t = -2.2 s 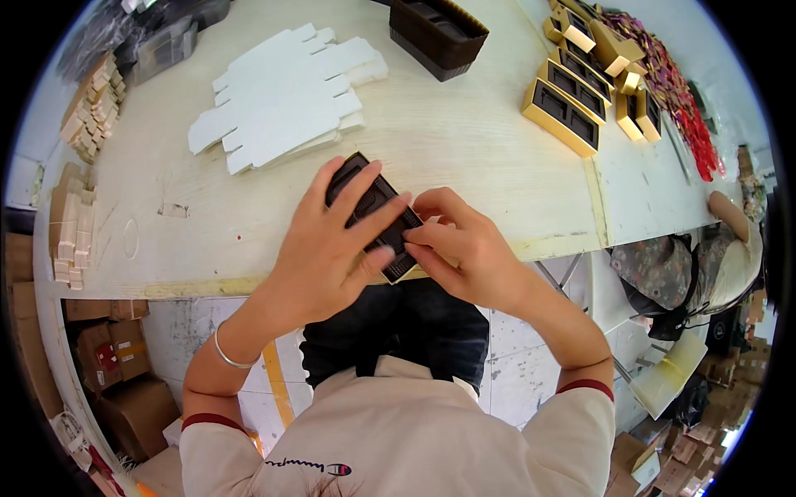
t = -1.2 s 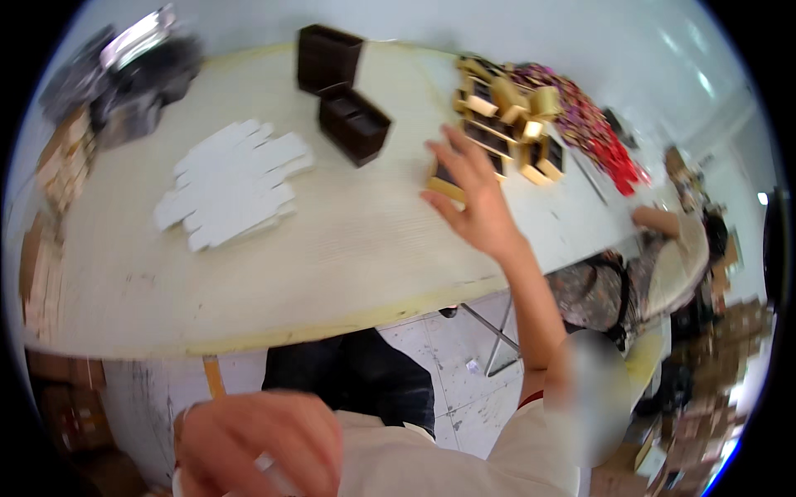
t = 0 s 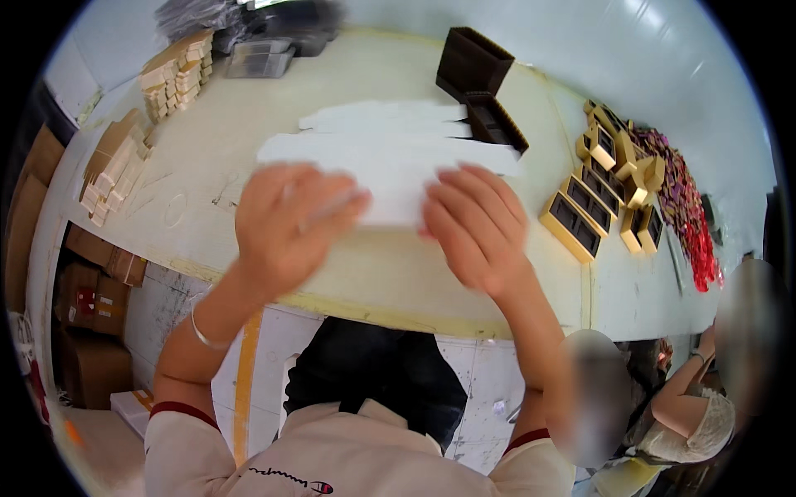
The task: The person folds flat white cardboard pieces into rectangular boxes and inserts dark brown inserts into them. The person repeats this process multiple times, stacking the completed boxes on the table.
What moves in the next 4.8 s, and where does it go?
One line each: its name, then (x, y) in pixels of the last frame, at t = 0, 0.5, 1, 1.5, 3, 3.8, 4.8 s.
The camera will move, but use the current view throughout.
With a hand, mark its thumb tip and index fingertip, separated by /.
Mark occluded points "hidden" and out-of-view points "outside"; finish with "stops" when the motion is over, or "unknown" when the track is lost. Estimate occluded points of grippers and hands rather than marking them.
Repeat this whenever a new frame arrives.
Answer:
white and gold folding cardboard box: (389, 174) (418, 274) (423, 269) (455, 312) (433, 283) (431, 284) (443, 274)
left hand: (340, 221)/(361, 204) (409, 319)/(419, 308) (405, 311)/(409, 300) (419, 340)/(424, 310) (401, 310)/(415, 282) (395, 339)/(418, 324) (429, 322)/(433, 308)
right hand: (418, 228)/(430, 218) (456, 323)/(457, 312) (447, 316)/(450, 309) (422, 377)/(427, 326) (445, 292)/(451, 277) (427, 340)/(441, 333) (442, 342)/(444, 324)

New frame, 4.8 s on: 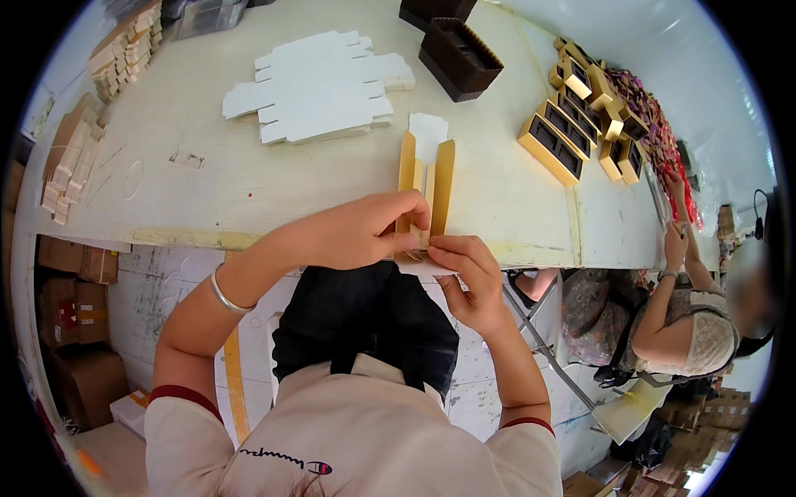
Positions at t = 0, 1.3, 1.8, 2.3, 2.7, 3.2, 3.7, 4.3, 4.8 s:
white and gold folding cardboard box: (424, 199) (430, 192) (436, 196) (423, 209) (413, 214) (410, 206) (410, 197) stops
left hand: (416, 249)/(419, 234) (408, 254)/(403, 248) (380, 233)/(384, 227) (361, 250)/(369, 229) (390, 290)/(393, 264) (379, 263)/(384, 241) (400, 246)/(399, 242) (404, 242)/(418, 208) (402, 246)/(394, 234)
right hand: (432, 271)/(433, 250) (435, 260)/(438, 251) (439, 240)/(437, 221) (469, 237)/(476, 227) (433, 299)/(434, 272) (428, 260)/(435, 246) (416, 260)/(422, 229) (417, 250)/(420, 237) (417, 257)/(414, 238)

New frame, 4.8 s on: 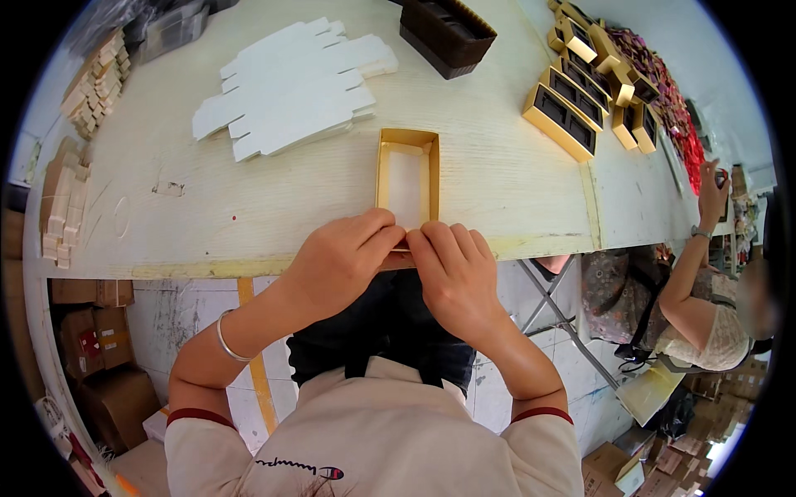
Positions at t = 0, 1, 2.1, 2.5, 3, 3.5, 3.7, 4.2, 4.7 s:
white and gold folding cardboard box: (407, 190) (407, 202) (407, 209) (420, 211) (408, 222) (400, 221) (401, 214) (394, 209) (418, 220)
dark brown plastic insert: hidden hidden (479, 214) (426, 204) (410, 214) (403, 216) (403, 210) (396, 207) (421, 218)
left hand: (403, 252)/(393, 240) (369, 181)/(376, 160) (388, 248)/(386, 166) (393, 253)/(394, 179) (369, 251)/(395, 176) (405, 273)/(420, 177) (406, 270)/(426, 183) (411, 281)/(423, 192) (381, 247)/(358, 165)
right hand: (421, 259)/(416, 240) (446, 254)/(452, 245) (516, 156)/(511, 174) (478, 201)/(471, 175) (465, 253)/(447, 216) (438, 273)/(422, 231) (448, 263)/(422, 227) (442, 276)/(424, 223) (457, 265)/(457, 219)

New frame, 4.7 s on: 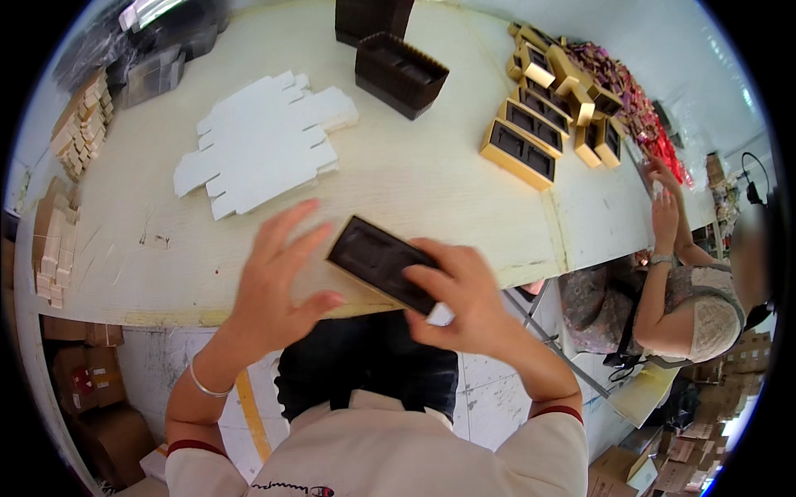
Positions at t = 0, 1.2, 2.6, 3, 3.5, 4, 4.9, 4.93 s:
white and gold folding cardboard box: (383, 267) (568, 105) stops
dark brown plastic insert: (386, 265) (571, 102) stops
white and gold folding cardboard box: (264, 143) (381, 251) (366, 264) (368, 273) (367, 272) (382, 276) (386, 255) (384, 255)
left hand: (348, 296)/(323, 221) (356, 300)/(354, 283) (347, 245)/(377, 210) (352, 255)/(384, 228) (352, 290)/(373, 230) (345, 358)/(361, 311) (391, 314)/(382, 304) (390, 313)/(381, 307)
right hand: (423, 305)/(418, 264) (402, 318)/(404, 293) (384, 280)/(392, 265) (390, 308)/(386, 296) (387, 275)/(388, 260) (401, 347)/(404, 323) (408, 328)/(401, 312) (411, 333)/(401, 314)

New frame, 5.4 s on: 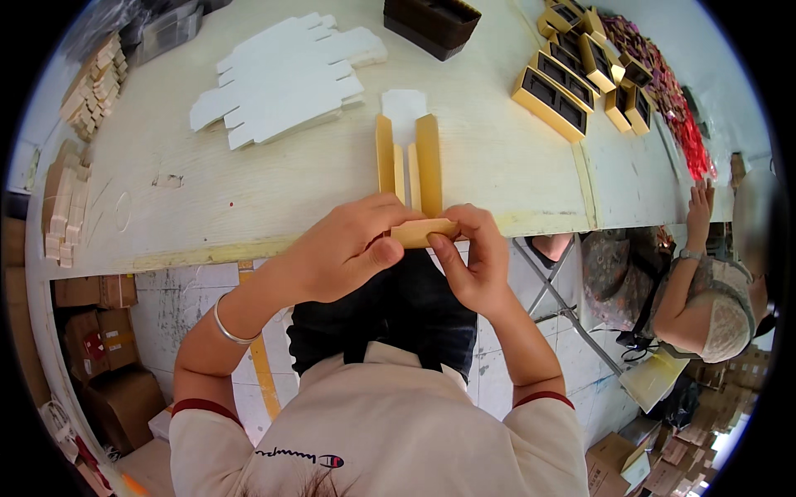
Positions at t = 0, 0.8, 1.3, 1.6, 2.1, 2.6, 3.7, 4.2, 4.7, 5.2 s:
white and gold folding cardboard box: (408, 180) (408, 177) (428, 182) (408, 196) (401, 190) (403, 172) (407, 167) (411, 183) (386, 200) (380, 208)
left hand: (415, 249)/(419, 225) (408, 244)/(402, 237) (404, 251)/(401, 230) (380, 251)/(378, 227) (371, 252)/(381, 232) (404, 233)/(407, 216) (402, 219)/(402, 210) (374, 244)/(367, 225) (359, 230)/(389, 175) (355, 246)/(355, 174)
right hand: (428, 242)/(437, 220) (423, 245)/(421, 234) (420, 258)/(414, 239) (455, 241)/(445, 190) (435, 267)/(425, 230) (419, 236)/(421, 227) (424, 226)/(421, 212) (462, 196)/(430, 165) (436, 231)/(406, 160) (439, 231)/(408, 163)

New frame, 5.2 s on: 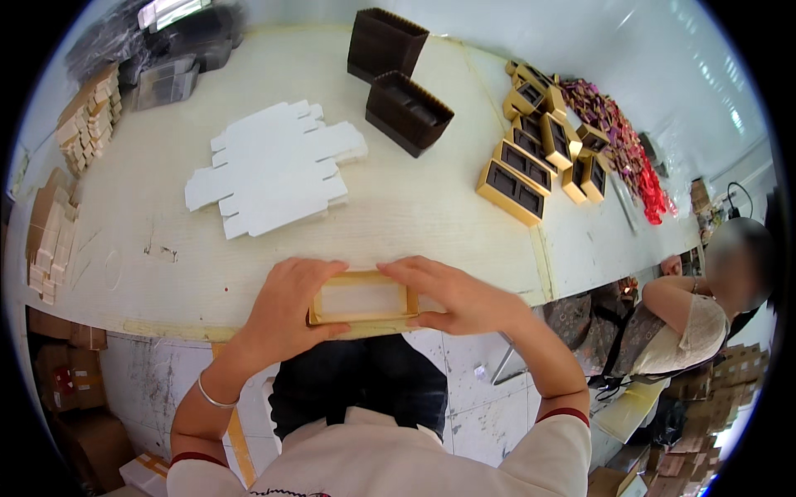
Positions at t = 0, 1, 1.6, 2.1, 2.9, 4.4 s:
white and gold folding cardboard box: (363, 298) (366, 296) (377, 300) (378, 302) (379, 306) (361, 293)
dark brown plastic insert: hidden (437, 287) (420, 296) (422, 296) (381, 299) (364, 290)
left hand: (340, 330)/(341, 268) (349, 328)/(348, 251) (372, 325)/(369, 251) (361, 334)/(372, 258) (348, 333)/(370, 267) (385, 346)/(372, 264)
right hand: (414, 317)/(388, 261) (454, 241)/(452, 250) (454, 329)/(436, 277) (457, 313)/(432, 274) (441, 316)/(419, 288) (358, 372)/(376, 309)

